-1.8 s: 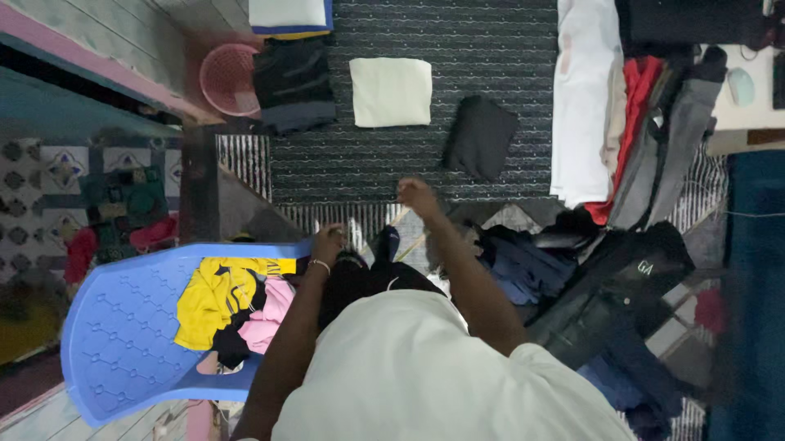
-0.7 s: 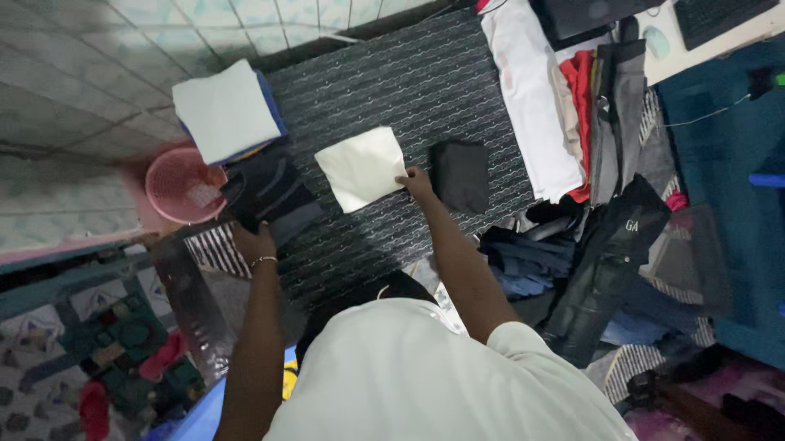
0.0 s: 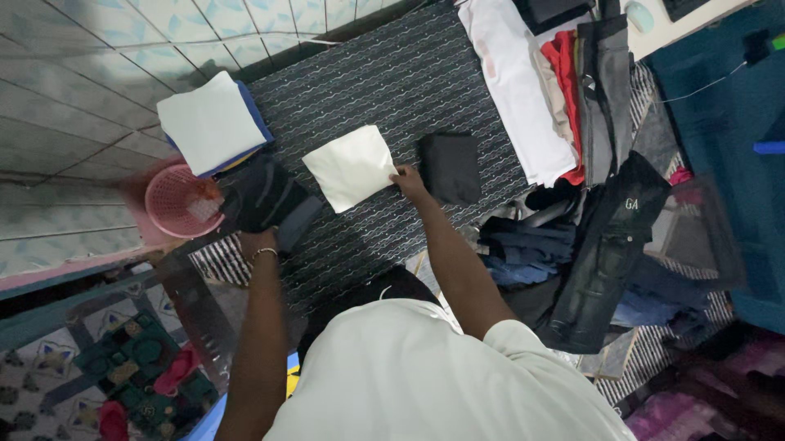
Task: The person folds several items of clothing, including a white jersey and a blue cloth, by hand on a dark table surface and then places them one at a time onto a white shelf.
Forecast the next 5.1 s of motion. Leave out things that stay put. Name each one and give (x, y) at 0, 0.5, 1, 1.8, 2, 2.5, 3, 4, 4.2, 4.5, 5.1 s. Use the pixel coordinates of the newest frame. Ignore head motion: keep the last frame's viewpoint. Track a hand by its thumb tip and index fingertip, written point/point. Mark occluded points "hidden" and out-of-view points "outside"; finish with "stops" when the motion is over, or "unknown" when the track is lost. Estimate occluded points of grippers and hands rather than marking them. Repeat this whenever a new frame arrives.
folded black and grey striped garment: (270, 202) (280, 222) (311, 257) (402, 296) (398, 317) outside outside outside outside outside outside
left hand: (276, 223)/(245, 225) (282, 241)/(264, 251) (314, 271)/(317, 269) (406, 315)/(395, 313) (401, 339)/(389, 339) outside outside outside outside outside outside
right hand: (384, 171)/(386, 166) (392, 189)/(393, 182) (393, 227)/(393, 224) (411, 291)/(407, 278) (407, 314)/(398, 295) outside/(411, 438) outside outside outside outside outside

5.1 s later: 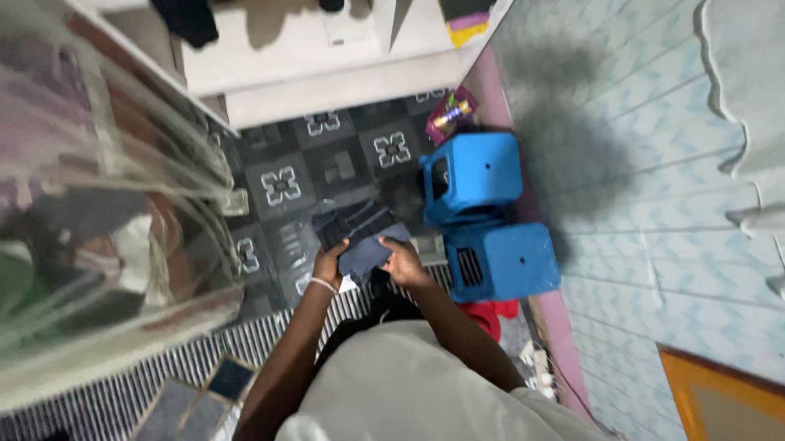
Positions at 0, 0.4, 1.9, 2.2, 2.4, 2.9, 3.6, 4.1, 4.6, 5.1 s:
folded black and grey striped garment: (359, 235) (358, 142) hidden hidden hidden hidden hidden hidden hidden hidden
left hand: (348, 243)/(345, 232) (348, 147)/(348, 142) (361, 140)/(357, 141) (376, 132)/(377, 136) (391, 116)/(394, 121) (416, 161)/(419, 167) (441, 323)/(445, 323) (459, 417)/(458, 415) outside outside
right hand: (383, 239)/(378, 230) (374, 163)/(370, 148) (377, 64)/(376, 73) (400, 82)/(395, 82) (428, 121)/(427, 117) (436, 210)/(444, 204) (439, 368)/(447, 366) outside outside outside

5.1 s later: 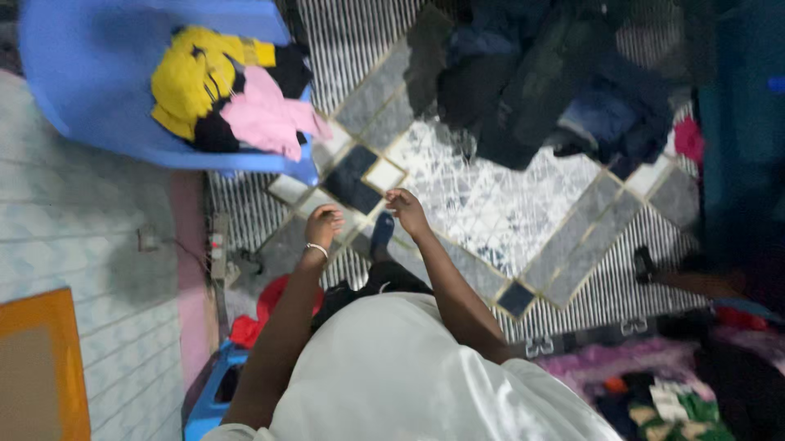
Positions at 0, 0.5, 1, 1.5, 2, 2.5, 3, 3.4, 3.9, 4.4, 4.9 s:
folded plain black garment: hidden hidden outside outside outside outside outside outside outside (291, 28) (289, 138)
left hand: (337, 208)/(337, 202) (350, 120)/(353, 115) (342, 16)/(344, 15) outside outside outside outside outside outside (252, 1)/outside (254, 148)/(243, 125)
right hand: (387, 194)/(384, 192) (398, 116)/(391, 107) (380, 22)/(375, 15) outside outside outside outside outside outside outside (272, 73)/(264, 93)

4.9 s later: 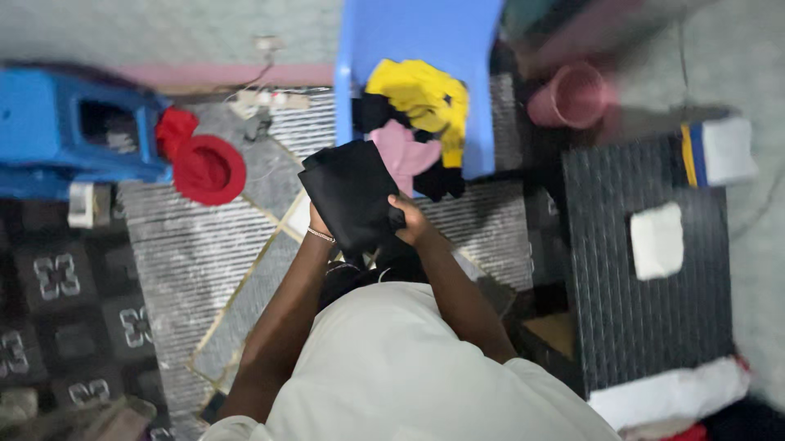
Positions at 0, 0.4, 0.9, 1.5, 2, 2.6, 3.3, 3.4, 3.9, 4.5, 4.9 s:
folded plain black garment: (352, 196) (268, 190) (167, 203) outside outside outside hidden hidden hidden hidden hidden
left hand: (323, 176)/(346, 165) (200, 194)/(223, 168) (57, 233)/(68, 196) outside outside outside outside outside outside outside outside
right hand: (391, 199)/(377, 187) (260, 166)/(257, 153) (123, 171)/(124, 170) outside outside outside outside outside outside outside outside

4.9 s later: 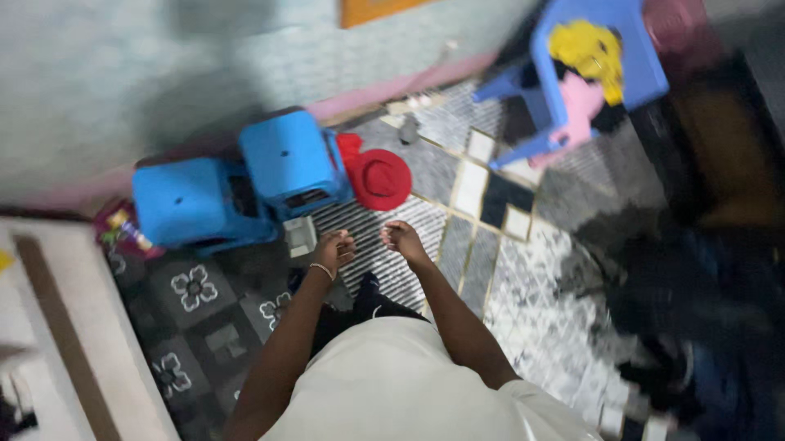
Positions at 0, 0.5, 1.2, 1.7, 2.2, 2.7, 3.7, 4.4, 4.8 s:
left hand: (343, 232)/(346, 231) (450, 204)/(451, 205) (563, 185)/(559, 189) (632, 183)/(627, 187) (681, 142)/(673, 147) (728, 109)/(723, 116) (780, 82)/(767, 90) outside outside
right hand: (388, 232)/(384, 225) (475, 229)/(475, 222) (574, 230)/(574, 227) (657, 222)/(656, 218) (703, 180)/(699, 175) (747, 151)/(744, 149) outside outside outside

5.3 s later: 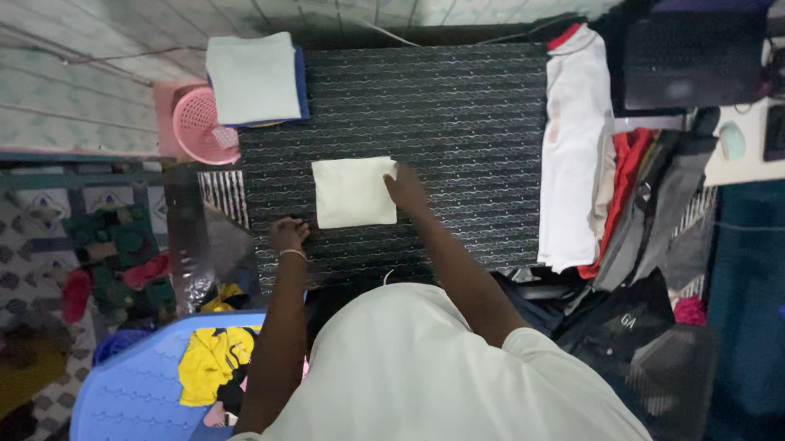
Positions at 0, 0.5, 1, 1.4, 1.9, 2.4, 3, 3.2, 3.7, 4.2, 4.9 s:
folded cream cloth: (355, 192) (354, 191) (350, 192) (351, 190) (346, 190) (348, 207) (347, 194) (348, 195) (342, 198) (336, 198) (334, 273)
folded white jersey: (254, 78) (254, 78) (254, 78) (255, 75) (251, 75) (345, 154) (360, 192) (360, 192) (356, 196) (352, 197) (348, 261)
left hand: (301, 213)/(299, 213) (332, 207)/(326, 208) (326, 184)/(310, 176) (329, 190)/(314, 178) (330, 189)/(315, 176) (322, 174)/(314, 168) (319, 170)/(314, 175) (322, 166)/(314, 179) (290, 210)/(296, 215) (354, 212)/(346, 206) (339, 276)/(333, 266)
right hand: (385, 178)/(397, 167) (382, 183)/(394, 157) (304, 114)/(305, 103) (280, 94)/(299, 87) (273, 87)/(274, 81) (367, 183)/(361, 165) (383, 208)/(386, 194) (384, 209)/(391, 191) (376, 222)/(384, 203) (362, 182)/(371, 163) (354, 254)/(353, 241)

